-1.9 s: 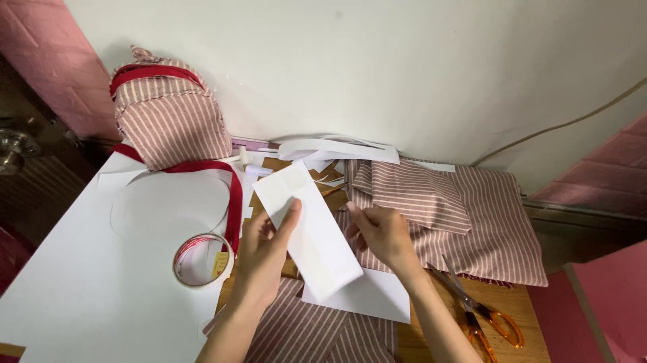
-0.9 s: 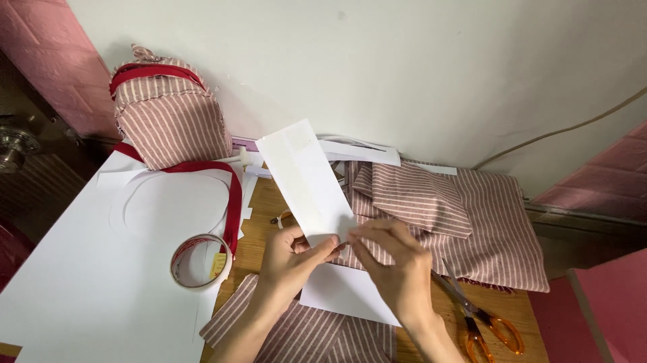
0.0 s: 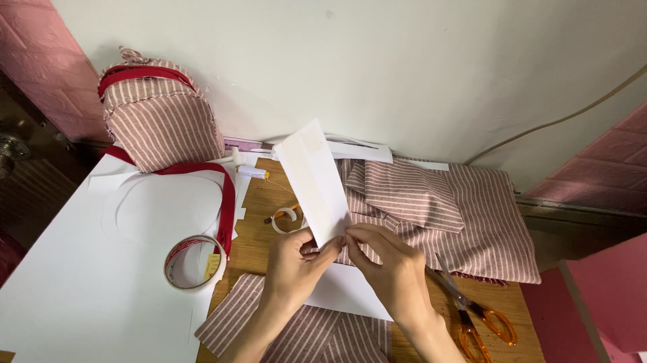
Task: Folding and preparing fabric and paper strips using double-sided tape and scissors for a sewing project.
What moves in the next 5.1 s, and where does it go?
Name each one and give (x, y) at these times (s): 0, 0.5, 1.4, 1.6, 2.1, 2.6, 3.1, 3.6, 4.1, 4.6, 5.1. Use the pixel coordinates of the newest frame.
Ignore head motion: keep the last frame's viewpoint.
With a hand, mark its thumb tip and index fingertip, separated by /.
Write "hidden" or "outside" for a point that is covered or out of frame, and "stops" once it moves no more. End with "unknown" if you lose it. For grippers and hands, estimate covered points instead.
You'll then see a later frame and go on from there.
white paper rectangle with double-sided tape: (312, 184) (304, 182) (285, 200) (296, 198) (267, 209) (275, 209) (301, 191) (316, 192) (323, 206) (329, 274) (348, 254)
plain white paper rectangle: (344, 290) (344, 290) (344, 290) (344, 290) (343, 290) (376, 292) (348, 193) (367, 206) (362, 176) (355, 167) (459, 215)
left hand: (343, 243)/(342, 240) (334, 243)/(335, 234) (310, 250)/(305, 223) (281, 261)/(306, 208) (225, 169)/(292, 169) (228, 173)/(306, 174) (334, 186)/(325, 158) (355, 235)/(351, 176) (299, 198)/(339, 171) (303, 190)/(336, 158) (370, 244)/(367, 217)
right hand: (352, 242)/(350, 230) (356, 238)/(356, 231) (331, 227)/(323, 222) (342, 231)/(335, 226) (355, 304)/(356, 277) (395, 297)/(400, 292) (378, 238)/(382, 224) (360, 265)/(369, 192) (335, 254)/(375, 171) (333, 246)/(379, 168) (492, 227)/(450, 192)

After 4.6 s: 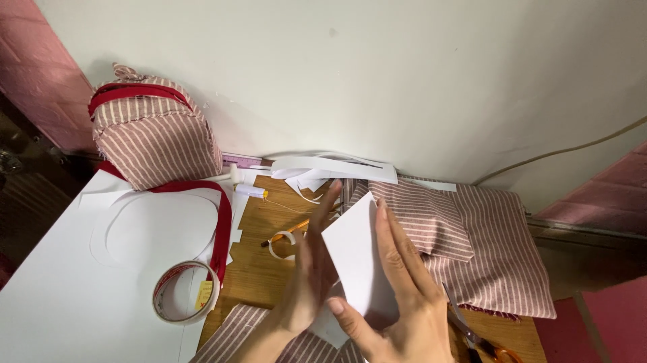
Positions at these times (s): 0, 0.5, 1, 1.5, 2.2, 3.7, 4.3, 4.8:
white paper rectangle with double-sided tape: (329, 323) (349, 289) (343, 278) (323, 276) (324, 285) hidden hidden hidden
plain white paper rectangle: (362, 267) (482, 285) (422, 296) (356, 295) (353, 290) stops
left hand: (301, 228)/(338, 189) (374, 281)/(371, 247) (356, 256)/(355, 229) (308, 228)/(372, 212) (308, 242)/(355, 224) (325, 280)/(314, 242) (312, 254)/(338, 228) (314, 240)/(364, 220)
right hand: (333, 296)/(386, 208) (513, 282)/(463, 231) (431, 313)/(405, 258) (327, 316)/(383, 239) (326, 314)/(382, 237) (326, 313)/(380, 236) (326, 311)/(355, 243) (324, 311)/(355, 243)

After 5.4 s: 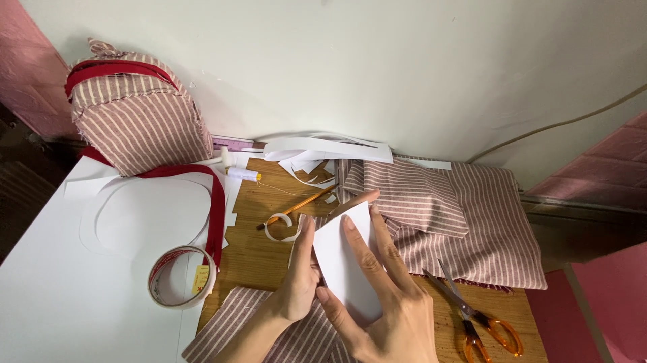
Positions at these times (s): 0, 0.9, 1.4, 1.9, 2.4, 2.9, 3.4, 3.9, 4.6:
plain white paper rectangle: (349, 269) (351, 270) (348, 269) (344, 262) (330, 256) (328, 252) (327, 254) (330, 255) (310, 246)
left hand: (309, 238)/(328, 209) (311, 214)/(358, 199) (304, 212)/(332, 196) (314, 238)/(296, 205) (271, 197)/(339, 181) (272, 195)/(337, 176) (272, 200)/(330, 193) (278, 203)/(303, 186) (239, 189)/(308, 167)
right hand: (324, 290)/(350, 222) (324, 286)/(349, 216) (326, 297)/(354, 212) (324, 307)/(393, 208) (312, 305)/(354, 228) (313, 302)/(345, 226) (315, 302)/(341, 225) (315, 301)/(342, 224) (321, 320)/(354, 249)

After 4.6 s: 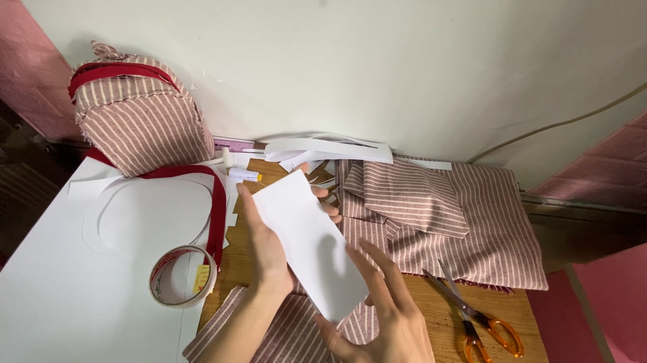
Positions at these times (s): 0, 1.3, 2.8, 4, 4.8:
plain white paper rectangle: (309, 246) (300, 233) (346, 216) (375, 222) (345, 210)
left hand: (238, 189)/(307, 167) (278, 183)/(291, 162) (316, 208)/(307, 211) (325, 211)/(328, 199) (371, 237)/(370, 228)
right hand: (320, 320)/(352, 249) (321, 303)/(363, 248) (389, 228)/(392, 237) (431, 220)/(429, 212) (391, 245)/(394, 237)

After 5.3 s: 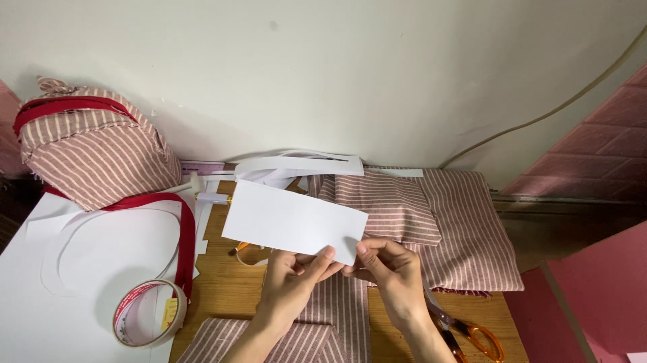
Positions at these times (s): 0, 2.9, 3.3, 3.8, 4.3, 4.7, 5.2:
plain white paper rectangle: (295, 223) (262, 231) (251, 229) (253, 233) (254, 234) (254, 234) (267, 235)
orange-handled scissors: (445, 321) (472, 330) (327, 261) (337, 259) (337, 258) (339, 258) (347, 256)
left hand: (332, 253)/(337, 268) (307, 245)/(279, 192) (299, 238)/(266, 187) (303, 243)/(273, 193) (302, 241)/(269, 194) (302, 240)/(271, 193) (313, 245)/(283, 196)
right hand: (360, 255)/(354, 247) (463, 328)/(457, 348) (355, 315)/(318, 298) (356, 316)/(337, 306) (348, 301)/(345, 310) (340, 290)/(347, 305) (344, 284)/(346, 300)

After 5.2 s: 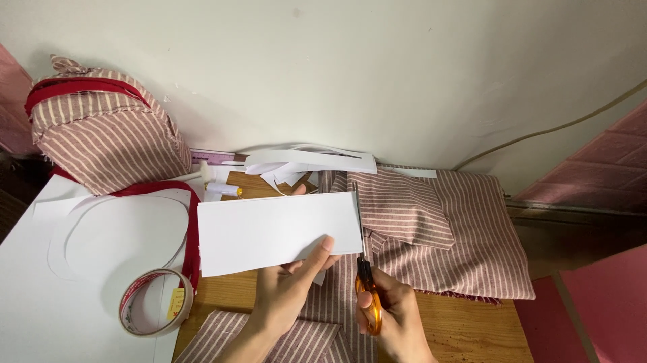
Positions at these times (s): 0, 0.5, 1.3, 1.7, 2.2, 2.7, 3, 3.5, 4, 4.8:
plain white paper rectangle: (281, 232) (294, 238) (297, 221) (292, 197) (318, 198) (343, 215) (340, 213) (290, 188) (295, 186) (299, 185)
orange-handled scissors: (363, 258) (375, 259) (378, 254) (355, 266) (362, 263) (405, 250) (409, 247) (356, 270) stops
left hand: (328, 246)/(298, 193) (338, 256)/(320, 203) (331, 254)/(330, 250) (311, 241)/(300, 199) (317, 241)/(281, 180) (334, 259)/(306, 190) (333, 259)/(304, 193) (315, 240)/(237, 174) (317, 244)/(253, 173) (318, 247)/(261, 176)
right hand: (356, 286)/(357, 302) (377, 297)/(364, 304) (403, 305)/(359, 274) (378, 310)/(338, 302) (379, 298)/(340, 291) (382, 279)/(372, 264) (393, 275)/(371, 269) (368, 306)/(343, 312) (364, 303)/(343, 312) (366, 305)/(352, 313)

